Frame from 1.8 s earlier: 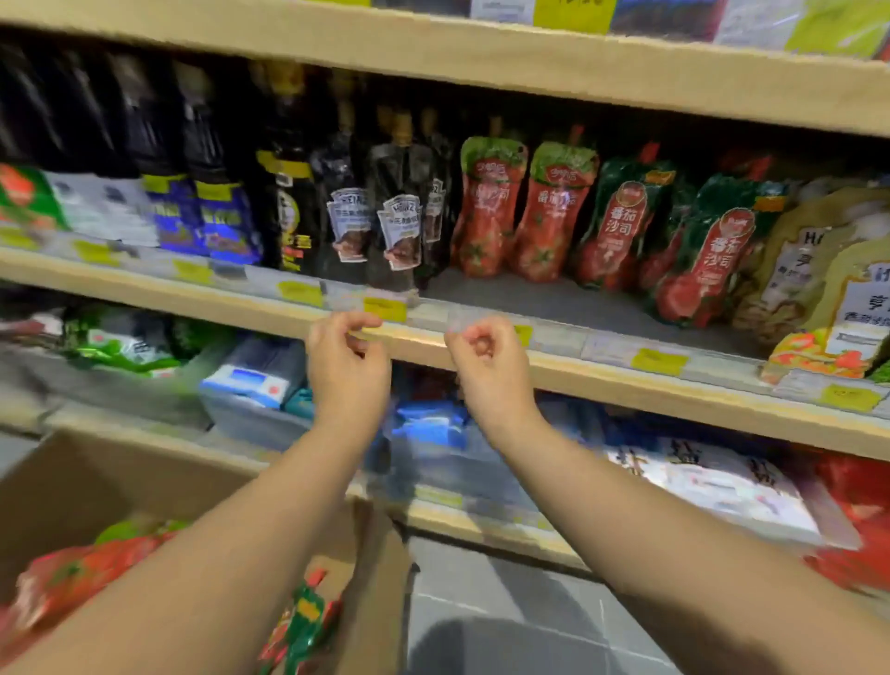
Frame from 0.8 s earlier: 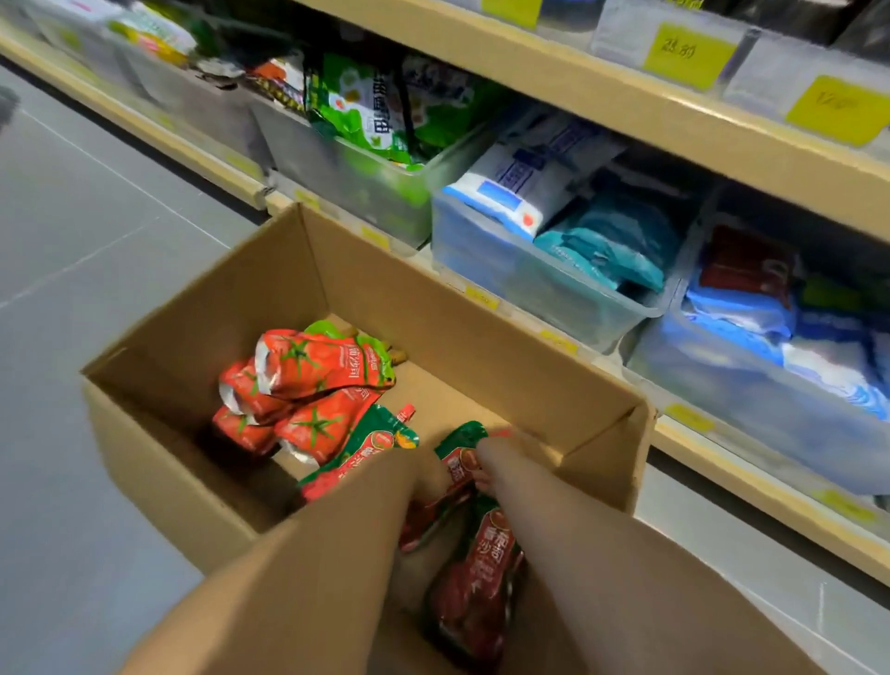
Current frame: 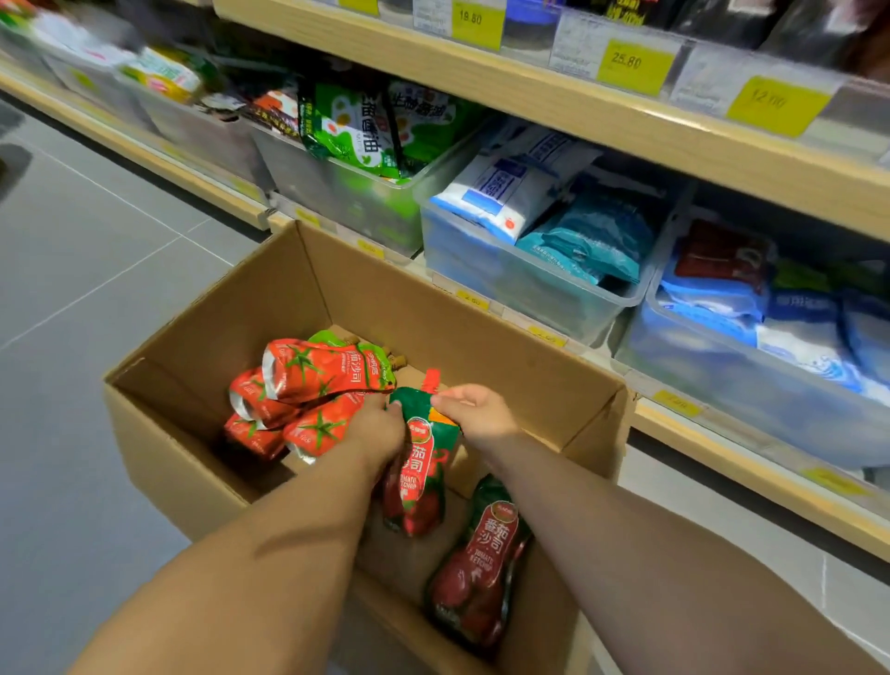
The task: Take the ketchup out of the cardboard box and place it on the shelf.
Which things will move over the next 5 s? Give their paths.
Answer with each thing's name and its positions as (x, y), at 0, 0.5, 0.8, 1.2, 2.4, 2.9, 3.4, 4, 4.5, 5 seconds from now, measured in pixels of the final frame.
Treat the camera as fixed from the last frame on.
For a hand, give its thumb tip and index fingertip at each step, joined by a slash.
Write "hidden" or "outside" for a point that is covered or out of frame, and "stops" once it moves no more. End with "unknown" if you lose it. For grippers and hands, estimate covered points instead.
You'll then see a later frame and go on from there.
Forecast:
dark green ketchup pouch with red cap: (419, 459) (503, 342) (630, 301) outside outside outside outside stops
red ketchup pouch with light green top: (327, 370) (327, 370) (327, 370) (327, 370) (327, 370) (327, 370) (327, 370) (327, 370) (299, 362) (291, 364)
left hand: (397, 402)/(401, 410) (493, 269)/(496, 300) (677, 175)/(686, 213) outside outside outside outside (486, 340)/(490, 327) (357, 353)/(354, 341) (308, 355)/(283, 339)
right hand: (431, 403)/(436, 402) (554, 311)/(548, 323) (721, 302)/(703, 319) outside outside outside outside (571, 280)/(550, 328) (414, 395)/(398, 406) (322, 384)/(315, 392)

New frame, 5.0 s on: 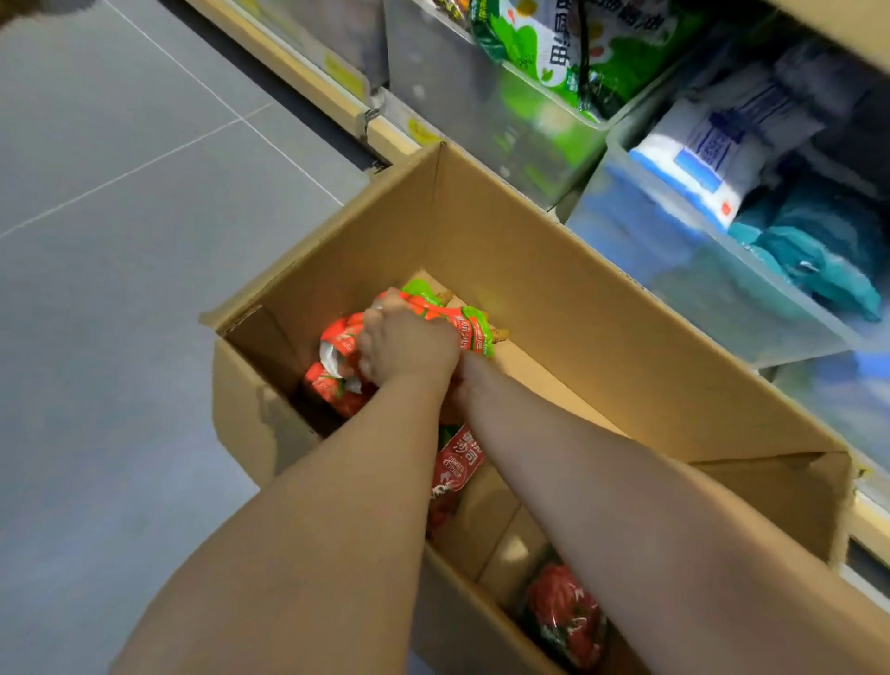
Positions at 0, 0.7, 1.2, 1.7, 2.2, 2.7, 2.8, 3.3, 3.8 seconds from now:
red ketchup pouch with light green top: (410, 331) (614, 403) outside hidden outside outside outside outside hidden
left hand: (424, 321)/(388, 291) (545, 377)/(551, 370) outside outside outside outside outside outside outside
right hand: (422, 351)/(418, 362) (587, 378)/(604, 394) outside outside outside outside outside outside outside

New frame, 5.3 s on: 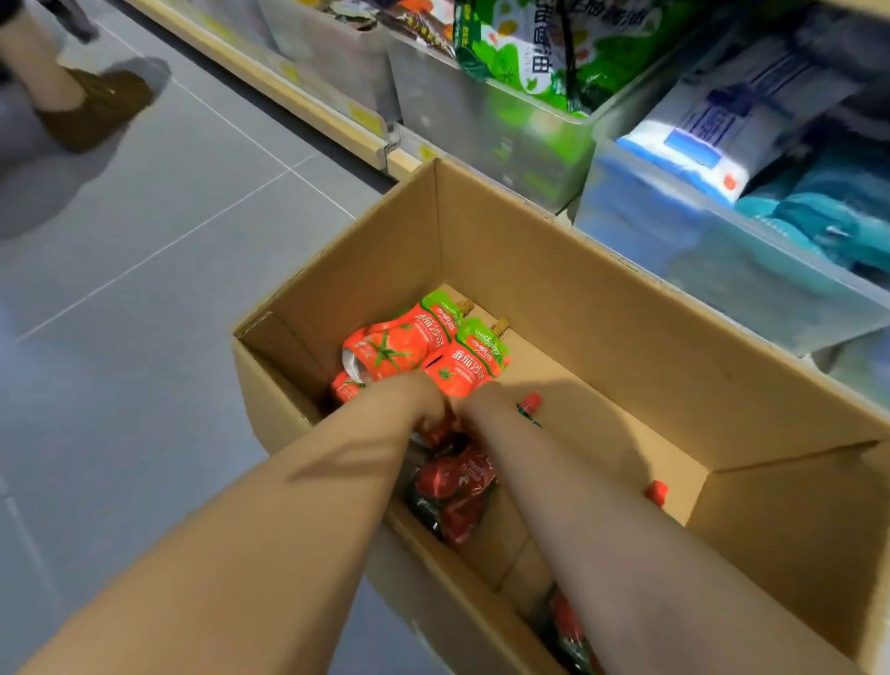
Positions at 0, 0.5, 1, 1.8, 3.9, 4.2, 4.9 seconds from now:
red ketchup pouch with light green top: hidden hidden (456, 390) (600, 352) hidden outside outside

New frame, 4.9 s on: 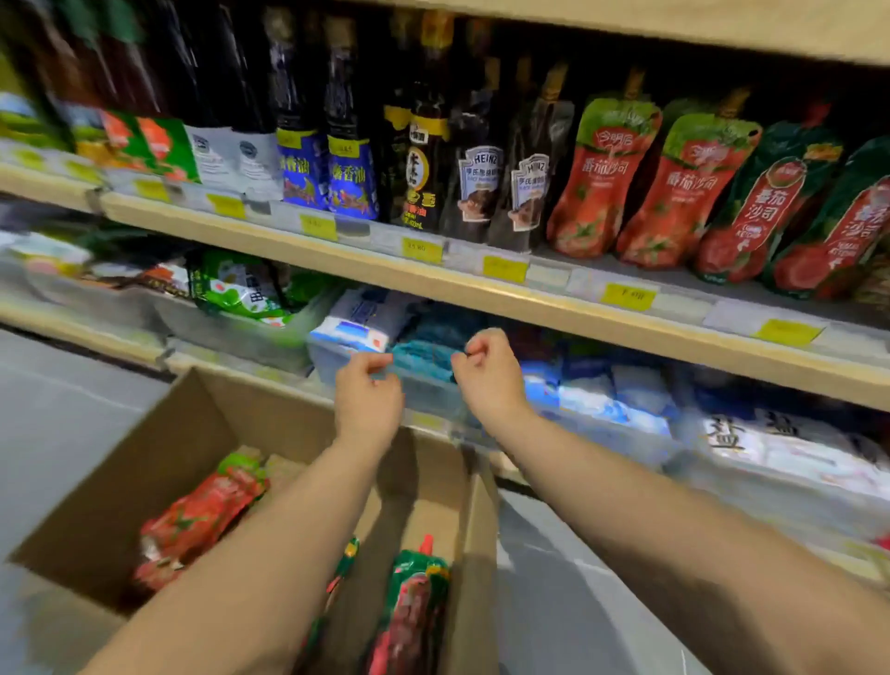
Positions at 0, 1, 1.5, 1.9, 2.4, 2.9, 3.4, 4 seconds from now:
dark green ketchup pouch with red cap: (334, 585) (309, 607) (344, 537) (434, 493) (484, 424) (719, 356) (833, 241) (814, 252)
left hand: (388, 379)/(390, 361) (289, 557)/(273, 564) (320, 469)/(325, 489) (399, 447)/(397, 453) (462, 349)/(462, 363) (749, 371)/(714, 355) (869, 226)/(807, 204) (794, 290)/(757, 258)
right hand: (451, 357)/(465, 354) (334, 546)/(337, 558) (350, 495)/(351, 500) (446, 440)/(441, 449) (498, 428)/(491, 436) (775, 360)/(758, 379) outside/(875, 242) (885, 272)/(850, 273)

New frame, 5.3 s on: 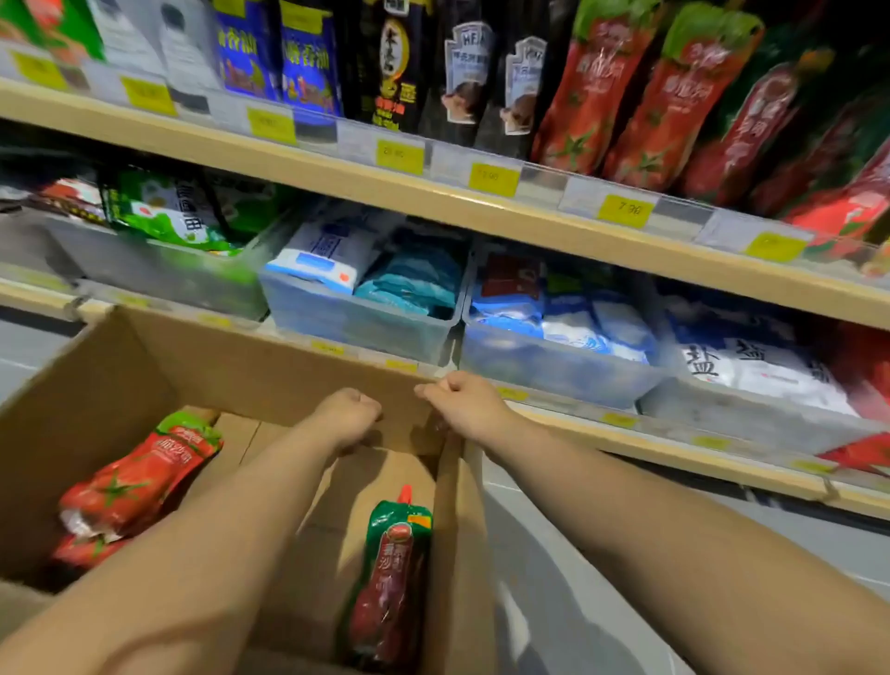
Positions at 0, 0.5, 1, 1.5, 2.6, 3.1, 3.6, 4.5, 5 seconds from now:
dark green ketchup pouch with red cap: (389, 582) (385, 585) (374, 586) (328, 452) (673, 234) (778, 102) (741, 142) (775, 146) (775, 146)
left hand: (379, 410)/(386, 424) (303, 506)/(304, 508) (293, 527)/(298, 527) (335, 421)/(329, 435) (631, 225)/(626, 243) (728, 88)/(726, 100) (696, 166)/(681, 155) (699, 141)/(691, 114) (363, 409)/(361, 403)
right hand: (416, 386)/(443, 406) (379, 513)/(383, 503) (354, 507)/(359, 500) (346, 392)/(355, 381) (682, 213)/(685, 257) (809, 71)/(779, 115) (773, 163)/(771, 164) (765, 173)/(759, 158) (445, 344)/(439, 347)

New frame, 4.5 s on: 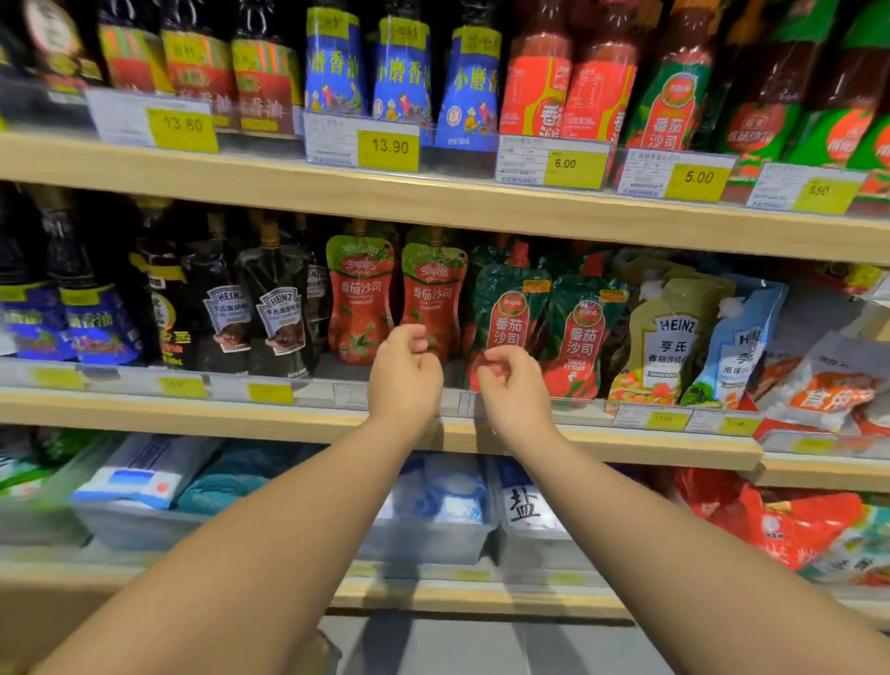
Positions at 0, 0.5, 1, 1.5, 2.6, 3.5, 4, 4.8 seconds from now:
red ketchup pouch with light green top: outside outside outside outside (177, 554) (379, 329) (428, 340) (400, 362)
left hand: (421, 353)/(420, 328) (153, 659)/(160, 647) outside outside (129, 576)/(124, 597) (347, 341)/(351, 343) (395, 358)/(396, 349) (246, 528)/(265, 502)
right hand: (484, 367)/(482, 352) (229, 570)/(226, 573) outside outside (224, 539)/(221, 556) (423, 346)/(413, 357) (469, 353)/(463, 346) (282, 501)/(279, 487)

